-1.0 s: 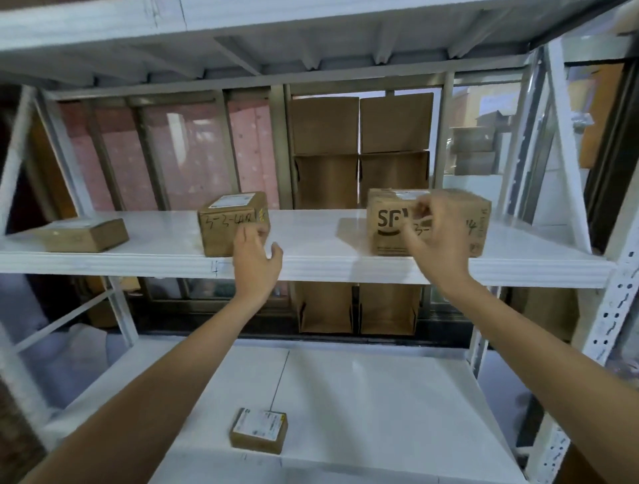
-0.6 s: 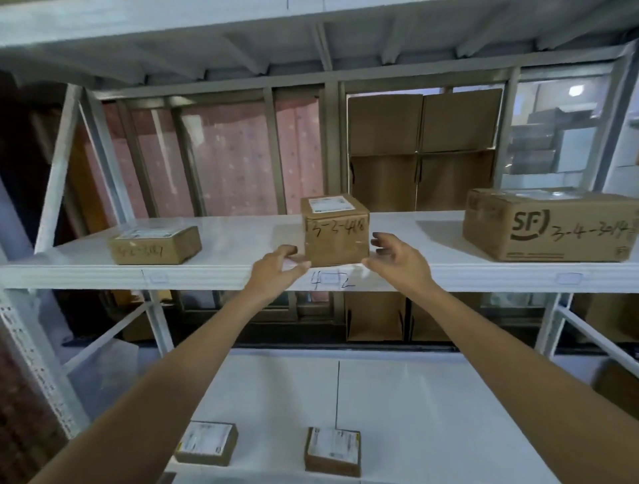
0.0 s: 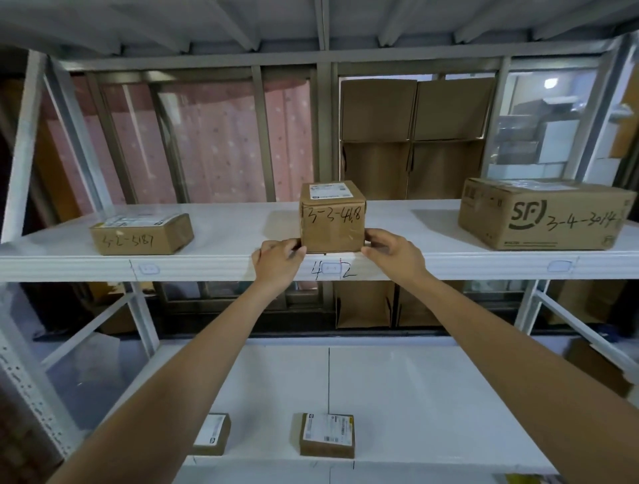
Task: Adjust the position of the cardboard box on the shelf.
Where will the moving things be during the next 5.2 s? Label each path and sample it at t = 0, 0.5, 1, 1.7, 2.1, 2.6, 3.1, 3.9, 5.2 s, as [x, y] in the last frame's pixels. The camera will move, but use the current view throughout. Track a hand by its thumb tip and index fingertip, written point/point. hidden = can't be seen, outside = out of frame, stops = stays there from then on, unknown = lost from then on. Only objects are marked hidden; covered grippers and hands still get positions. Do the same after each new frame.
left hand: [301, 244]/[301, 244] [293, 253]/[285, 233] [157, 387]/[159, 378] [166, 446]/[163, 442] [172, 438]/[174, 441] [173, 434]/[177, 436] [172, 435]/[172, 435] [289, 427]/[286, 422] [304, 434]/[302, 421]
right hand: [363, 243]/[361, 228] [367, 253]/[374, 234] [238, 391]/[246, 378] [220, 441]/[236, 429] [216, 441]/[225, 435] [219, 433]/[225, 427] [218, 434]/[231, 427] [356, 422]/[364, 407] [350, 433]/[349, 417]

